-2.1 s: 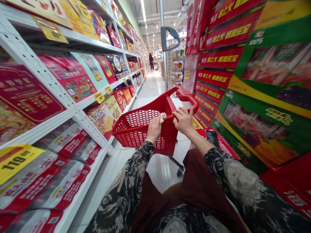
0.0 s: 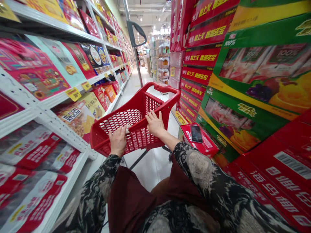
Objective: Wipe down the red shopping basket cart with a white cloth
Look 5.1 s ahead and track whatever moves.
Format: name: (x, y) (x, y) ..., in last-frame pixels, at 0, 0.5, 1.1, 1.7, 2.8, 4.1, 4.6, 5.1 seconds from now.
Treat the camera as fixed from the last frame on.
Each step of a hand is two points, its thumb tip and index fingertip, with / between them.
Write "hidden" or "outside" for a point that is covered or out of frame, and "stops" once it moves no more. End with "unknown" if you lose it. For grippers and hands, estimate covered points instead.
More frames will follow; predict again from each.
white cloth: (127, 129) (113, 136) (107, 139) (102, 139) (146, 116) (144, 126) (150, 124) (141, 128)
left hand: (123, 133)/(125, 126) (110, 142)/(111, 135) (105, 145)/(105, 137) (98, 146)/(99, 137) (135, 125)/(132, 117) (136, 123)/(137, 119) (144, 126)/(143, 127) (141, 125)/(139, 123)
right hand: (149, 122)/(146, 114) (153, 122)/(149, 114) (154, 122)/(149, 113) (154, 123)/(148, 115) (151, 121)/(146, 114) (148, 126)/(144, 124) (157, 120)/(153, 118) (145, 132)/(142, 120)

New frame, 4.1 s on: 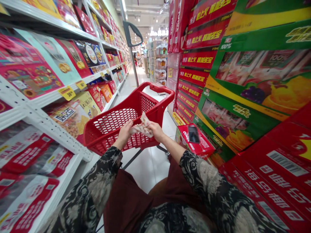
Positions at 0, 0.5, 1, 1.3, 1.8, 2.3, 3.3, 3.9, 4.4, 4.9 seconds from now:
white cloth: (142, 127) (148, 125) (139, 128) (141, 128) (143, 127) (136, 133) (151, 114) (143, 129) (141, 121) (149, 130)
left hand: (134, 123)/(135, 120) (142, 127)/(141, 128) (139, 126)/(137, 124) (143, 124)/(140, 123) (146, 126)/(144, 124) (142, 129)/(141, 129) (133, 134)/(130, 121) (136, 134)/(134, 121) (136, 134)/(137, 121) (129, 136)/(128, 124)
right hand: (146, 126)/(142, 125) (155, 121)/(151, 118) (143, 132)/(140, 120) (144, 125)/(145, 120) (146, 121)/(143, 121) (138, 137)/(133, 128) (155, 119)/(149, 112) (147, 135)/(142, 130) (144, 125)/(139, 118) (152, 133)/(148, 127)

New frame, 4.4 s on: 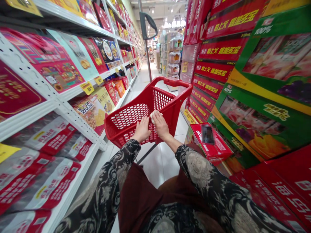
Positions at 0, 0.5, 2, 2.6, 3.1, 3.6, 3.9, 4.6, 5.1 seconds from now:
red shopping basket cart: (148, 114) (148, 113) (148, 111) (147, 109) stops
white cloth: (153, 117) (161, 126) (152, 123) (152, 118) (143, 136) (143, 129) (141, 135) (145, 129) (151, 114)
left hand: (148, 130)/(149, 117) (142, 131)/(141, 119) (142, 130)/(144, 122) (145, 124)/(146, 121) (143, 121)/(145, 123) (142, 119)/(144, 124) (141, 118)/(142, 124) (143, 120)/(143, 120) (146, 127)/(143, 118)
right hand: (156, 121)/(151, 114) (164, 129)/(159, 124) (154, 128)/(150, 120) (155, 125)/(152, 115) (146, 141)/(141, 136) (144, 134)/(139, 128) (145, 140)/(140, 136) (148, 135)/(143, 130) (153, 120)/(150, 112)

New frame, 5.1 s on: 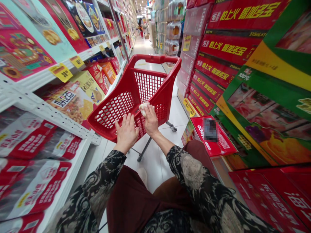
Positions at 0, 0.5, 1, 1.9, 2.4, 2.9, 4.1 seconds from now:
red shopping basket cart: (137, 102) (136, 101) (136, 100) (136, 102) (135, 104) (135, 107) (143, 109)
white cloth: (144, 109) (144, 123) (147, 121) (152, 107) (154, 109) (159, 95) (155, 110)
left hand: (137, 127)/(133, 115) (135, 128)/(132, 114) (138, 127)/(136, 113) (144, 120)/(142, 107) (148, 119)/(148, 105) (154, 122)/(151, 106) (152, 133)/(151, 121)
right hand: (147, 117)/(143, 107) (148, 126)/(142, 121) (150, 126)/(145, 121) (158, 113)/(152, 104) (158, 113)/(153, 106) (161, 103)/(157, 93) (154, 110)/(151, 110)

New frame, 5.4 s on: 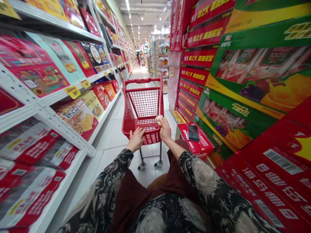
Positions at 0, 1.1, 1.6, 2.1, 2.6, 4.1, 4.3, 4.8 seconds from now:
red shopping basket cart: (143, 113) (139, 113) (137, 113) (134, 115) (138, 115) (141, 114) stops
white cloth: (158, 120) (157, 128) (146, 126) (151, 123) (156, 124) (147, 126) (146, 128) (152, 120)
left hand: (143, 136)/(146, 130) (140, 138)/(144, 129) (140, 139)/(144, 129) (128, 132)/(124, 129) (135, 135)/(137, 136) (137, 137)/(139, 133) (136, 137)/(138, 133) (140, 128)/(138, 123)
right hand: (162, 125)/(158, 118) (162, 135)/(157, 127) (148, 130)/(144, 126) (151, 127)/(148, 126) (156, 126)/(153, 126) (148, 132)/(143, 128) (149, 133)/(144, 128) (155, 121)/(152, 118)

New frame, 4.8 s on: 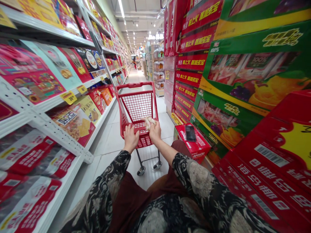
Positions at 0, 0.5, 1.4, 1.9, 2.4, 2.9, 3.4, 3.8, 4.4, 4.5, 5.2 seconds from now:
white cloth: (150, 122) (140, 126) (146, 130) (136, 134) (135, 135) (138, 134) (142, 134) (136, 135) (145, 134) (135, 134) (147, 132)
left hand: (138, 131)/(137, 126) (140, 124)/(140, 122) (147, 136)/(148, 129) (132, 137)/(134, 130) (132, 138)/(134, 133) (148, 134)/(150, 129) (138, 137)/(141, 132) (132, 138)/(136, 133) (139, 138)/(144, 132) (132, 139)/(136, 132) (145, 134)/(149, 128)
right hand: (152, 123)/(150, 120) (146, 125)/(143, 123) (149, 133)/(145, 122) (150, 135)/(145, 123) (151, 135)/(145, 125) (152, 135)/(146, 125) (152, 136)/(146, 126) (153, 136)/(147, 127) (155, 136)/(149, 127) (154, 136)/(149, 127) (151, 134)/(147, 127)

